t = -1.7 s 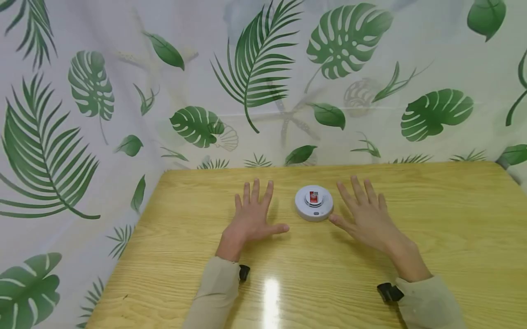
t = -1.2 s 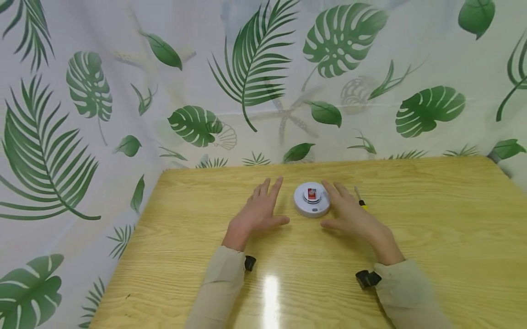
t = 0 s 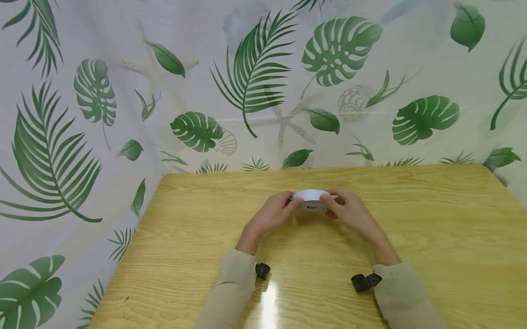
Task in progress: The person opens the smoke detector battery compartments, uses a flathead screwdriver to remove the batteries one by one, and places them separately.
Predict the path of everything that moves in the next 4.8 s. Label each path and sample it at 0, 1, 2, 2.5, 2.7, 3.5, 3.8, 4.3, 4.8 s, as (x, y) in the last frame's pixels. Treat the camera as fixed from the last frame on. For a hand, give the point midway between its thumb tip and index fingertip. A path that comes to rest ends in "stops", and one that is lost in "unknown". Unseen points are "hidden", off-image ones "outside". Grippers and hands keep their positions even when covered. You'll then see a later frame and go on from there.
white mounting plate: hidden (311, 193) (311, 201) (308, 205) (310, 197) (309, 195) (308, 192) (308, 195) (313, 195)
left hand: (307, 200) (306, 187) (304, 188) (297, 182) (303, 184) (305, 181) (303, 179) (304, 181) (311, 183)
right hand: (324, 193) (326, 191) (323, 189) (317, 197) (319, 194) (321, 182) (319, 182) (317, 183) (322, 179)

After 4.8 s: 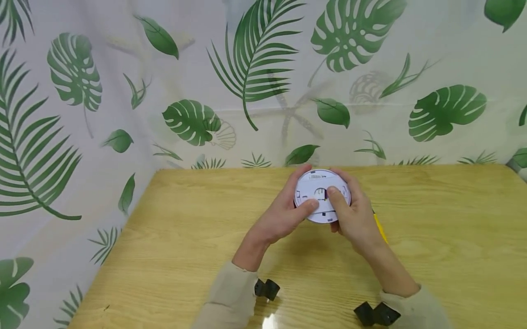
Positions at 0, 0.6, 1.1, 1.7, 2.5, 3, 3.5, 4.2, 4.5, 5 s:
round white smoke detector: (322, 196) (320, 200) (317, 200) (320, 209) (323, 214) (317, 206) (313, 201) (310, 202) (309, 203) (314, 199)
white mounting plate: (321, 195) (318, 199) (314, 202) (319, 211) (319, 215) (339, 202) (391, 191) (399, 205) (394, 205) (393, 209)
blue and yellow battery: hidden hidden hidden hidden hidden (327, 217) (326, 204) (321, 205) (321, 206) (322, 210)
left hand: (319, 182) (318, 193) (317, 197) (322, 205) (324, 208) (318, 202) (314, 198) (310, 199) (310, 200) (309, 192)
right hand: (331, 177) (329, 182) (318, 195) (325, 206) (328, 196) (352, 183) (395, 188) (403, 206) (390, 193) (329, 196)

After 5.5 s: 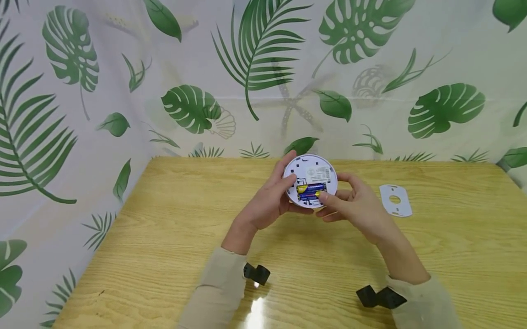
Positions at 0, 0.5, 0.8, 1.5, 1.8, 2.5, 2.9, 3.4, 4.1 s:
round white smoke detector: (310, 182) (303, 180) (299, 179) (301, 179) (302, 178) (304, 182) (307, 182) (303, 180) (310, 183)
yellow-handled screwdriver: (369, 214) (368, 213) (368, 203) (379, 184) (351, 189) (365, 197) (371, 192) (367, 194) (367, 199)
left hand: (302, 163) (302, 166) (300, 166) (301, 164) (303, 165) (310, 174) (312, 174) (307, 172) (314, 175)
right hand: (327, 183) (359, 207) (364, 202) (368, 170) (340, 183) (358, 187) (367, 182) (357, 185) (355, 190)

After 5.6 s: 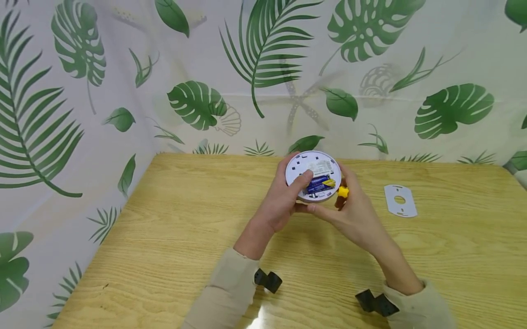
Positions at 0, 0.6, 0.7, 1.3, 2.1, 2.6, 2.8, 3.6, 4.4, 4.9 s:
round white smoke detector: (313, 177) (313, 175) (309, 173) (311, 181) (314, 186) (314, 186) (315, 187) (317, 188) (324, 194) (324, 193)
yellow-handled screwdriver: (343, 192) (354, 185) (355, 187) (352, 184) (380, 183) (391, 185) (385, 191) (378, 209) (392, 200) (390, 197)
blue and yellow battery: (321, 186) (325, 176) (323, 169) (316, 167) (309, 170) (310, 171) (310, 171) (313, 171) (320, 178) (320, 176)
left hand: (309, 161) (298, 160) (296, 163) (307, 168) (314, 172) (317, 168) (317, 168) (319, 168) (327, 175) (327, 173)
right hand: (324, 181) (335, 179) (335, 179) (333, 166) (374, 156) (385, 159) (378, 168) (370, 192) (385, 187) (383, 184)

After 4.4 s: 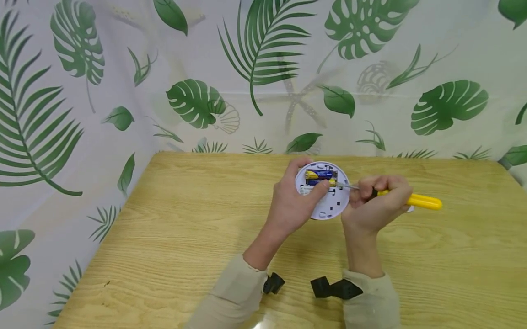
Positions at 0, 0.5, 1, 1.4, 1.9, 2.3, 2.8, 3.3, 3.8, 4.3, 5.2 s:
yellow-handled screwdriver: (389, 195) (387, 192) (390, 204) (392, 192) (395, 187) (394, 190) (383, 189) (379, 184) (401, 174) (373, 201) (374, 212)
blue and yellow battery: (322, 183) (321, 181) (329, 182) (326, 185) (327, 184) (325, 180) (337, 180) (334, 180) (328, 181) (327, 183) (329, 186)
blue and yellow battery: (319, 175) (319, 173) (326, 175) (325, 176) (323, 176) (319, 173) (316, 175) (310, 179) (305, 179) (304, 181) (305, 184)
right hand: (382, 182) (380, 179) (380, 190) (384, 178) (386, 176) (385, 179) (378, 178) (374, 173) (385, 164) (368, 198) (368, 200)

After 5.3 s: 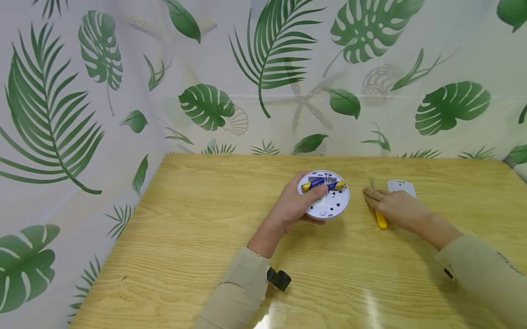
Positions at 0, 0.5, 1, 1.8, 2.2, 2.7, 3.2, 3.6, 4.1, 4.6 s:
blue and yellow battery: (336, 186) (332, 186) (327, 190) (395, 216) (397, 221) (398, 218) (398, 218) (397, 214) (396, 210) (390, 209)
right hand: (374, 199) (374, 181) (329, 191) (394, 211) (396, 218) (394, 216) (391, 217) (390, 213) (390, 209) (384, 200)

